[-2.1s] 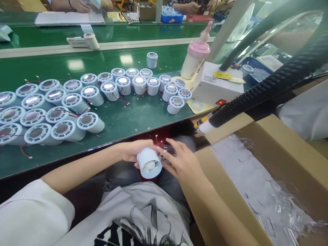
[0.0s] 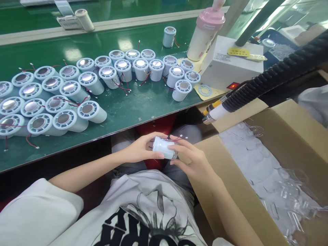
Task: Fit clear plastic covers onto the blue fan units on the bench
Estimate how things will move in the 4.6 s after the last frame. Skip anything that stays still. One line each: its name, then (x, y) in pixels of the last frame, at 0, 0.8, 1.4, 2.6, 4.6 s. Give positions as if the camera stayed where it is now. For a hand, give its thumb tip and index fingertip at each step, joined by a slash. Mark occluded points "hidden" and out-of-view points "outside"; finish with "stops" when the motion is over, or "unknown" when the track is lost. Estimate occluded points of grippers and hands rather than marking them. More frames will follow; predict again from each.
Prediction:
light blue fan unit: (163, 148) (165, 152) (166, 153) (166, 153) (142, 32)
light blue fan unit: (109, 77) (109, 77) (109, 77) (109, 77) (101, 82)
left hand: (164, 158)/(168, 138) (160, 168)/(172, 138) (158, 170)/(172, 140) (161, 168)/(169, 137) (106, 80)/(110, 76)
right hand: (172, 160)/(169, 149) (175, 162)/(175, 144) (179, 149)/(176, 145) (174, 163)/(175, 149) (211, 141)/(201, 130)

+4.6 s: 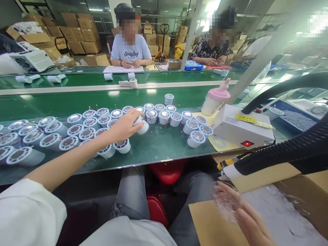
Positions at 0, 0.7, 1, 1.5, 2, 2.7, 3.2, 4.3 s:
light blue fan unit: (141, 126) (178, 184) (181, 189) (180, 194) (204, 183) (201, 190) (193, 202) (189, 206)
clear plastic cover: (225, 204) (185, 190) (187, 192) (185, 196) (207, 189) (205, 194) (199, 207) (195, 210)
left hand: (144, 125)/(147, 121) (181, 199)/(184, 176) (179, 205)/(186, 178) (176, 212)/(187, 179) (203, 189)/(207, 171) (192, 202)/(204, 177) (182, 218)/(201, 188) (177, 221)/(200, 194)
right hand: (233, 202)/(220, 184) (190, 192)/(190, 199) (197, 186)/(192, 192) (188, 213)/(189, 190) (206, 200)/(214, 189) (205, 210)/(211, 192) (204, 223)/(205, 197) (203, 191)/(189, 212)

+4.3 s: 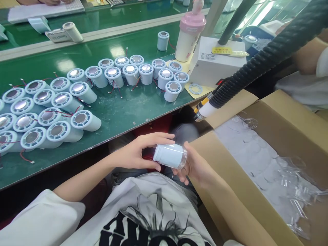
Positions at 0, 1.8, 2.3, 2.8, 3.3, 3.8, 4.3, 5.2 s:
light blue fan unit: (169, 156) hidden (126, 41) stops
light blue fan unit: (86, 121) (86, 121) (86, 125) (123, 129) (154, 144) (162, 146) (163, 148) (163, 152)
clear plastic cover: hidden hidden hidden (190, 147) (167, 146) (167, 147) (168, 149) (167, 153)

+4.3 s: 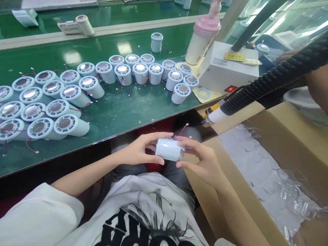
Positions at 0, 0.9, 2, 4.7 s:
light blue fan unit: (168, 150) (169, 153) (168, 155) (158, 40)
left hand: (164, 164)/(173, 134) (160, 168)/(173, 139) (160, 171)/(175, 144) (99, 54)/(86, 61)
right hand: (175, 162)/(178, 144) (180, 153)/(178, 145) (178, 140)/(167, 162) unknown

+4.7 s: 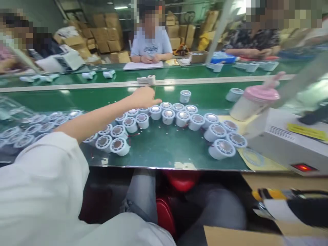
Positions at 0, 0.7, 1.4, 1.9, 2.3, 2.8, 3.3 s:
light blue fan unit: (119, 146) (154, 168) (187, 200) (196, 200) (238, 200) (230, 208) (225, 214)
clear plastic cover: hidden (221, 232) (197, 210) (202, 207) (246, 209) (241, 217) (235, 224)
left hand: (160, 103)/(150, 105) (151, 173)/(156, 158) (188, 223)/(198, 193) (194, 219)/(203, 188) (237, 214)/(246, 193) (230, 229)/(242, 201) (224, 242)/(238, 206)

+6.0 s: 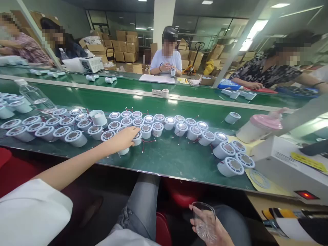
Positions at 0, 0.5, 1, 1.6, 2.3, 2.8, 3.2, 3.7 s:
light blue fan unit: (136, 137) (175, 205) (190, 205) (198, 207) (204, 215) (207, 222) (207, 222) (210, 223)
clear plastic cover: (204, 221) (198, 209) (216, 214) (207, 217) (209, 220) (212, 228) (212, 228) (215, 229)
left hand: (134, 142)/(141, 133) (184, 194)/(184, 199) (200, 207)/(202, 205) (197, 229)/(206, 201) (200, 231)/(210, 200) (200, 239)/(213, 206) (199, 233)/(211, 204) (199, 230)/(212, 205)
right hand: (215, 221)/(200, 214) (198, 223)/(188, 198) (210, 222)/(208, 206) (214, 214)/(216, 228) (209, 239)/(212, 217) outside/(216, 218) (220, 245)/(218, 220) outside/(223, 222)

